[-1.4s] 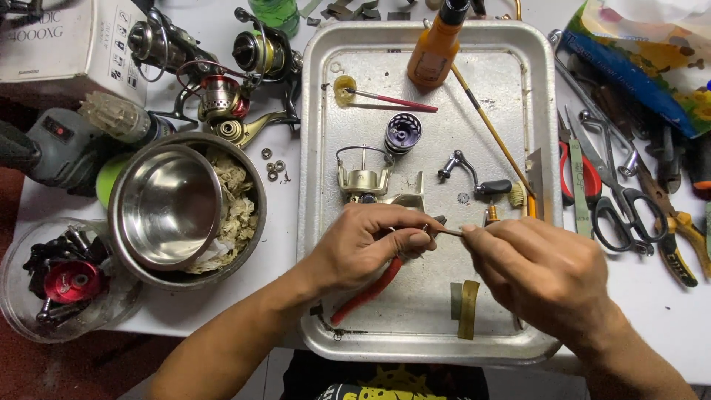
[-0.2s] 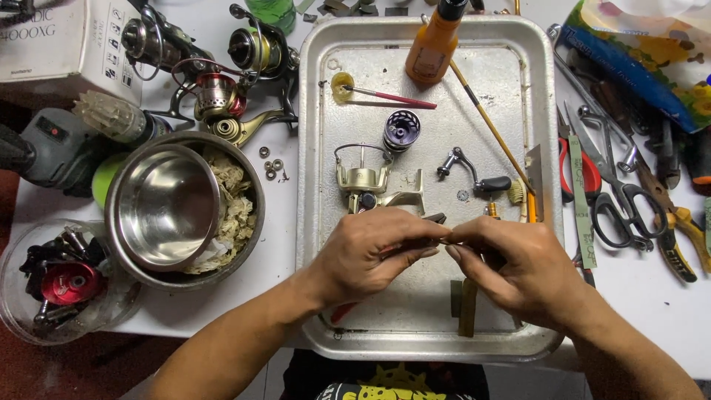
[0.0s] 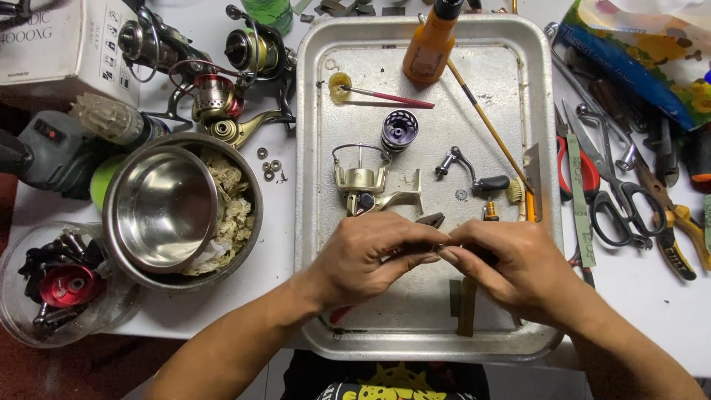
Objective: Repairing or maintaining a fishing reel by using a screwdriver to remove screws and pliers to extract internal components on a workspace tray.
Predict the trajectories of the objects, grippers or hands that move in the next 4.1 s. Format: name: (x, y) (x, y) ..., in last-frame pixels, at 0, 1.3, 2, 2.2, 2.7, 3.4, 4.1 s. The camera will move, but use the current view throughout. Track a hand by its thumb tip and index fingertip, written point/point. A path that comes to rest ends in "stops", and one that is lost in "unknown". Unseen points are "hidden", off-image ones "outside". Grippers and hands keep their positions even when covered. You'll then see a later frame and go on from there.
thin metal needle file: (442, 247) hidden hidden hidden (494, 253) stops
left hand: (435, 257)/(447, 238) (439, 268)/(442, 269) (439, 266)/(442, 273) (439, 266)/(445, 271) (432, 260)/(438, 266) stops
right hand: (448, 251)/(445, 247) (449, 263)/(451, 275) (446, 265)/(450, 276) (446, 266)/(454, 275) (445, 263)/(453, 269) (443, 261)/(449, 267) (445, 257)/(453, 266)

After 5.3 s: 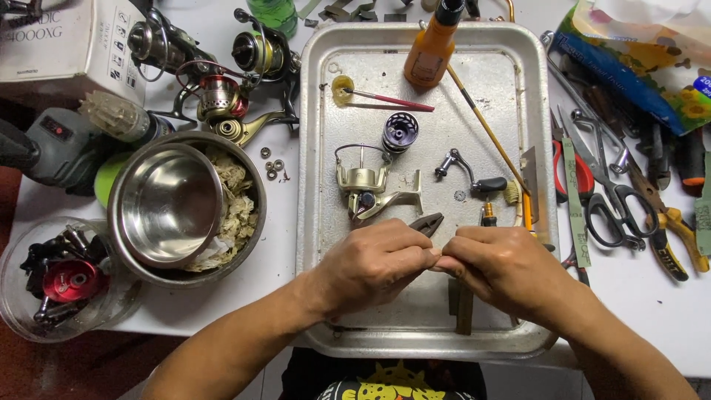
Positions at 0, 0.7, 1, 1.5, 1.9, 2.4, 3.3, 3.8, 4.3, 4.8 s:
thin metal needle file: (491, 250) (490, 248) (493, 238) hidden hidden hidden hidden (483, 216) stops
left hand: (432, 255)/(433, 264) (431, 252)/(429, 262) (433, 241)/(433, 248) (425, 218)/(426, 220) (419, 213)/(419, 215) (419, 218)/(419, 217) (417, 222)/(417, 223) (419, 223)/(417, 224) stops
right hand: (439, 256)/(451, 267) (440, 255)/(454, 267) (439, 242)/(455, 253) (428, 213)/(451, 228) (426, 210)/(444, 223) (425, 211)/(439, 226) (429, 218)/(442, 232) (428, 220)/(443, 233) (431, 221)/(446, 230) (431, 223)/(449, 238)

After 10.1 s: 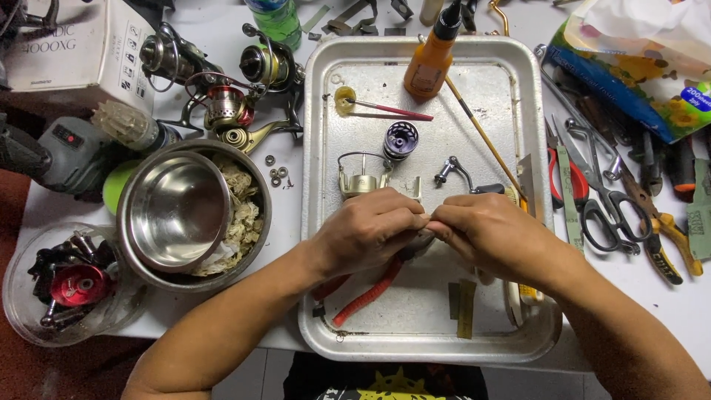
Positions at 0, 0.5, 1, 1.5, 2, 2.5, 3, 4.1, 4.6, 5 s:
thin metal needle file: (490, 224) (491, 224) (495, 221) (488, 212) (477, 214) (488, 267) (488, 235) (450, 199) (449, 204) (446, 205)
small metal pinion gear: hidden hidden hidden (418, 226) hidden hidden hidden (421, 217) (422, 215) (407, 200)
left hand: (424, 227)/(421, 228) (423, 234)/(420, 237) (423, 225)/(420, 227) (410, 231)/(417, 217) (414, 216)/(418, 209) (411, 214)/(422, 211) (411, 221)/(413, 219) (413, 222)/(416, 228) (416, 223)/(414, 224) (403, 207)/(404, 209)
right hand: (432, 222)/(440, 241) (431, 233)/(448, 246) (431, 230)/(455, 239) (453, 219)/(434, 195) (458, 232)/(470, 222) (459, 287)/(458, 279) (443, 242)/(445, 236) (433, 222)/(431, 214) (428, 219)/(430, 220) (444, 217)/(425, 182)

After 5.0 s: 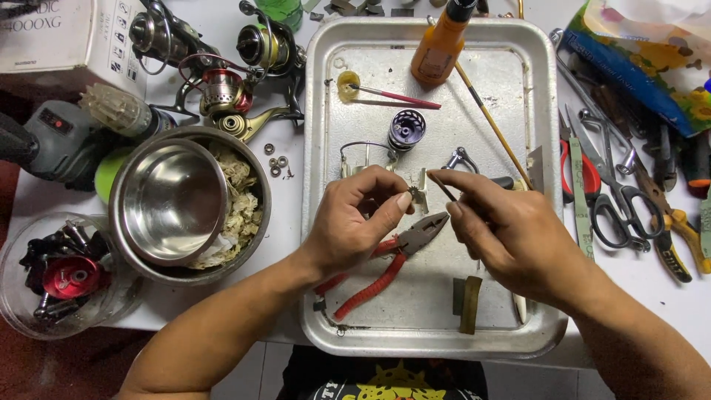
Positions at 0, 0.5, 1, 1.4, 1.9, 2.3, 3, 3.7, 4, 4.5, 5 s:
thin metal needle file: (453, 199) (438, 226) (449, 230) (452, 231) (448, 232) (491, 205) (479, 217) (479, 217) (467, 230) (477, 203) (467, 198)
small metal pinion gear: (412, 193) (406, 201) (417, 212) (427, 221) (433, 231) (418, 226) (410, 226) (423, 228) (427, 232) (432, 222) (418, 206)
left hand: (409, 201)/(409, 202) (399, 213)/(396, 215) (410, 222)/(416, 205) (419, 230)/(426, 213) (428, 244)/(430, 224) (409, 227)/(418, 210) (405, 236)/(414, 216) (416, 233)/(433, 220) (419, 233)/(432, 225) (427, 229)/(442, 228) (411, 215)/(420, 221)
right hand: (451, 212)/(432, 174) (439, 246)/(423, 212) (456, 251)/(431, 216) (461, 248)/(443, 222) (460, 246)/(450, 229) (501, 223)/(490, 202) (488, 228)/(476, 211) (456, 247)/(466, 213) (429, 249)/(432, 222) (439, 222)/(445, 223) (440, 213)/(433, 218)

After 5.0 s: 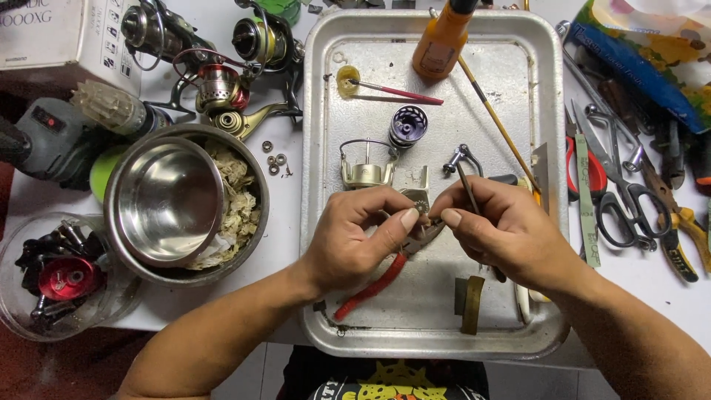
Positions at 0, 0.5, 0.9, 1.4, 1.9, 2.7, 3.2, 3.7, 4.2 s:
thin metal needle file: (471, 198) (467, 194) (479, 168) (477, 169) (475, 178) (476, 215) stops
small metal pinion gear: (421, 208) (403, 196) (392, 186) (401, 202) (403, 190) hidden hidden hidden hidden
left hand: (414, 218)/(422, 224) (397, 209)/(407, 202) (385, 200)/(402, 200) (393, 215)/(411, 210) (396, 201)/(406, 203) (428, 280)/(416, 265) (436, 268)/(417, 261) (437, 266)/(429, 254) (451, 299)/(462, 288)
right hand: (444, 214)/(436, 219) (442, 209)/(433, 208) (471, 179)/(460, 159) (469, 181)/(464, 156) (464, 190)/(466, 155) (477, 196)/(484, 154) (591, 151)/(613, 152) (486, 296)/(487, 282) (492, 315)/(495, 310)

